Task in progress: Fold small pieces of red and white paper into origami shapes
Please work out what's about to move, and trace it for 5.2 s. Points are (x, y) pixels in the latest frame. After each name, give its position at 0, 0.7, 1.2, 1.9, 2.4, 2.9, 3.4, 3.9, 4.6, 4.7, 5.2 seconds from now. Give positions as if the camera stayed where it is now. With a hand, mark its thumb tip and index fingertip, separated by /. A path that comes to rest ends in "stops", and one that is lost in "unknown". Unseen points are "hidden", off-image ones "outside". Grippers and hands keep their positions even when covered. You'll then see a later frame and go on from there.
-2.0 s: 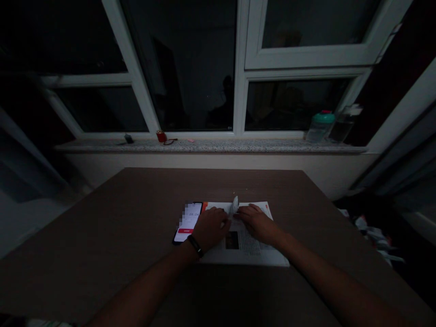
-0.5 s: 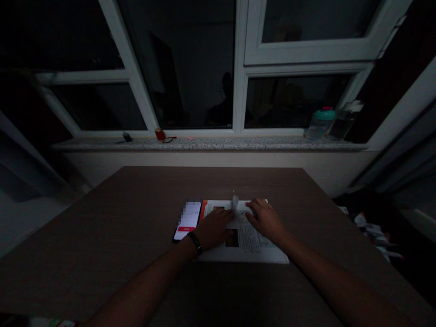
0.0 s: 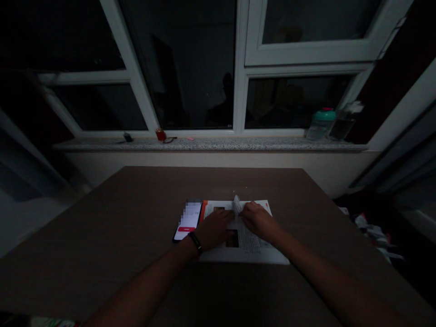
left hand: (232, 234)/(236, 221) (233, 235)/(235, 227) (233, 236)/(236, 227) (234, 240)/(237, 226) (234, 242)/(236, 226) (236, 243)/(236, 230) (235, 247)/(237, 230) (234, 241)/(236, 227) (236, 240)/(237, 225) (236, 242)/(237, 226) (237, 248)/(238, 228)

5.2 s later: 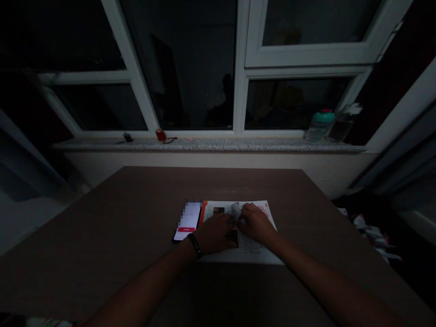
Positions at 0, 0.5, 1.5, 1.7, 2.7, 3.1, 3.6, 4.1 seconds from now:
left hand: (237, 248)/(237, 228) (237, 248)/(237, 229) (235, 237)/(234, 229) (234, 235)/(233, 227) (231, 228)/(229, 221) (230, 229)/(233, 220) (230, 229)/(234, 219) (233, 238)/(237, 221)
right hand: (241, 223)/(241, 220) (242, 221)/(242, 221) (247, 218)/(240, 218) (247, 219)/(238, 217) (241, 230)/(232, 231) (241, 226)/(235, 226) (246, 219)/(240, 215) (243, 219)/(240, 222)

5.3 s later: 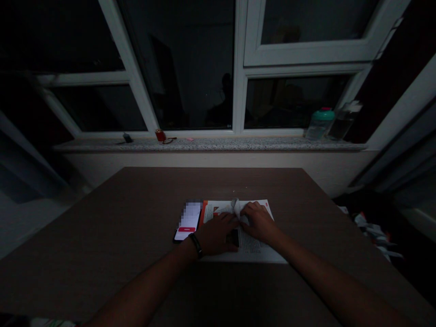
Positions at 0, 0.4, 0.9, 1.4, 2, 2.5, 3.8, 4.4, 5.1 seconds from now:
left hand: (239, 253)/(244, 227) (241, 252)/(243, 224) (239, 254)/(244, 226) (240, 252)/(243, 227) (237, 242)/(242, 223) (234, 234)/(239, 223) (235, 227)/(233, 222) (237, 228)/(235, 221) (230, 221)/(231, 219)

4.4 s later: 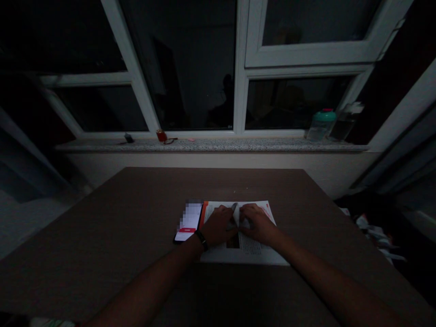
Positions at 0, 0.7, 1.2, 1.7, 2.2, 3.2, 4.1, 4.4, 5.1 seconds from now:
left hand: (237, 229)/(235, 222) (231, 221)/(232, 220) (228, 215)/(226, 220) (230, 218)/(232, 217) (232, 224)/(233, 217) (238, 234)/(235, 227) (234, 228)/(236, 218) (235, 226)/(236, 219) (238, 233)/(236, 219)
right hand: (243, 228)/(242, 223) (243, 225)/(239, 225) (241, 235)/(234, 234) (246, 219)/(236, 216) (243, 225)/(234, 221) (245, 228)/(237, 224) (245, 223)/(237, 217) (244, 224)/(237, 218) (242, 222)/(237, 216)

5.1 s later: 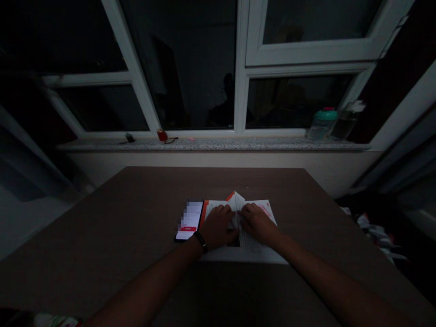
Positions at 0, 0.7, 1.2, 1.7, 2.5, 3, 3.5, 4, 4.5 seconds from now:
left hand: (239, 232)/(237, 218) (237, 234)/(238, 217) (233, 217)/(236, 216) (236, 224)/(236, 215) (242, 237)/(238, 216) (236, 225)/(238, 213) (239, 232)/(239, 214) (237, 228)/(238, 218) (234, 227)/(238, 220)
right hand: (242, 221)/(238, 215) (241, 227)/(237, 214) (242, 216)/(238, 216) (243, 219)/(237, 213) (241, 233)/(238, 215) (244, 217)/(238, 216) (245, 214)/(239, 214) (243, 224)/(240, 218) (244, 223)/(237, 218)

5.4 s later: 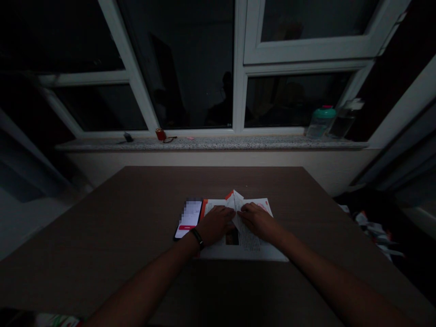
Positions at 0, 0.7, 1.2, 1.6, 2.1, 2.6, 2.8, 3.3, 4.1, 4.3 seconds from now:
left hand: (234, 226)/(237, 217) (233, 221)/(236, 217) (236, 230)/(237, 216) (238, 231)/(237, 217) (241, 244)/(238, 218) (237, 228)/(238, 217) (237, 228)/(238, 218) (234, 220)/(235, 217) (237, 237)/(236, 218) (236, 231)/(237, 218)

